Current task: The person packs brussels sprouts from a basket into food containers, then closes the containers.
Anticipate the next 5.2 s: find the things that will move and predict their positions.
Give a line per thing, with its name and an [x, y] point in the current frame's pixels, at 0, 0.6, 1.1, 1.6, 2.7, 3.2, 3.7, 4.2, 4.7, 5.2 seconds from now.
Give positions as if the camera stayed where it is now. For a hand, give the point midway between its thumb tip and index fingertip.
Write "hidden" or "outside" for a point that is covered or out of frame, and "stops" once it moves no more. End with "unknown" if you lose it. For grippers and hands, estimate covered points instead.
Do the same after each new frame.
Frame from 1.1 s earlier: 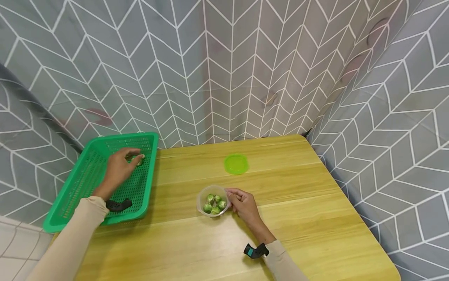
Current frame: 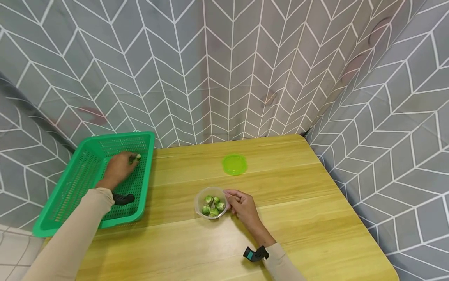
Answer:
dark green brussels sprout: hidden hidden [134, 161] [133, 161] [138, 160] [158, 166] [188, 183] [206, 192] [214, 199] [216, 202]
left hand: [133, 160] [134, 160] [134, 160] [131, 161] [135, 161] [153, 167] [186, 185] [204, 195] [214, 203] [215, 205]

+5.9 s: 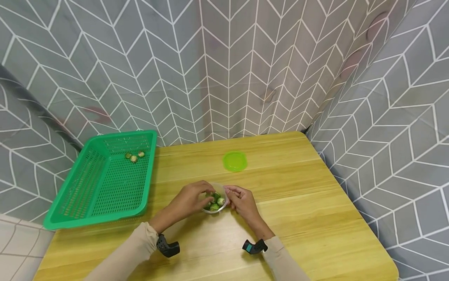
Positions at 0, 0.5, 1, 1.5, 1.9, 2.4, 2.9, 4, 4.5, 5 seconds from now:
left hand: [212, 198] [196, 182] [162, 161] [138, 152] [134, 149] [129, 152] [130, 155] stops

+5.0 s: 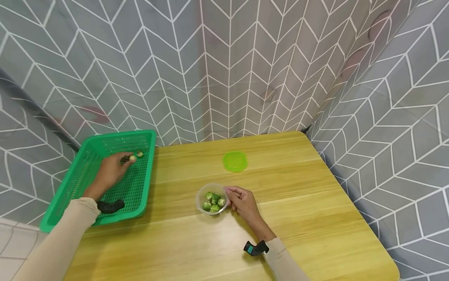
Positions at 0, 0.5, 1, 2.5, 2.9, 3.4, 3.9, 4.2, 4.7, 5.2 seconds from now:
pale green brussels sprout: [133, 158] [136, 162] [147, 168] [210, 197] [216, 204] [218, 205] stops
left hand: [130, 157] [132, 162] [145, 168] [210, 200] [217, 207] [218, 208] [218, 208] [212, 203] [190, 182] [156, 159]

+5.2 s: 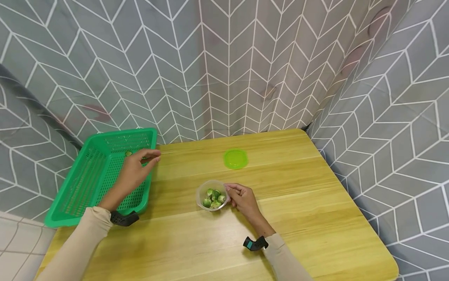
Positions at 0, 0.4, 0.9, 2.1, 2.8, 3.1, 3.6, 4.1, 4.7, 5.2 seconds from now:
small pale brussels sprout: hidden hidden hidden [142, 152] [143, 152] [143, 152] [143, 153] [142, 155] [156, 162] [180, 177]
left hand: [156, 156] [142, 151] [139, 151] [139, 151] [139, 151] [139, 151] [140, 152] [138, 154] [153, 163] [178, 178]

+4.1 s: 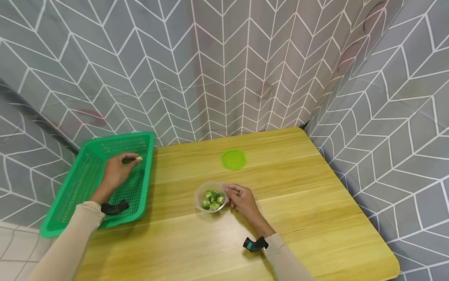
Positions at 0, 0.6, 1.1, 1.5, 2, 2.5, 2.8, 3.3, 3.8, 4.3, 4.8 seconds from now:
small pale brussels sprout: [139, 158] [152, 165] [177, 180] [199, 190] [210, 195] [213, 197] [213, 198] hidden hidden hidden hidden
left hand: [135, 158] [150, 166] [176, 181] [198, 193] [210, 199] [213, 200] [213, 201] [211, 200] [196, 190] [167, 174] [142, 159]

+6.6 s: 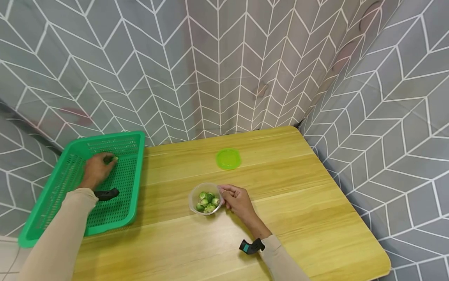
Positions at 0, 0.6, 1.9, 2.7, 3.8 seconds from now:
small yellow-green brussels sprout: [115, 158] [116, 159] [117, 159] [139, 172] [203, 196]
left hand: [111, 158] [111, 158] [112, 160] [135, 174] [198, 198]

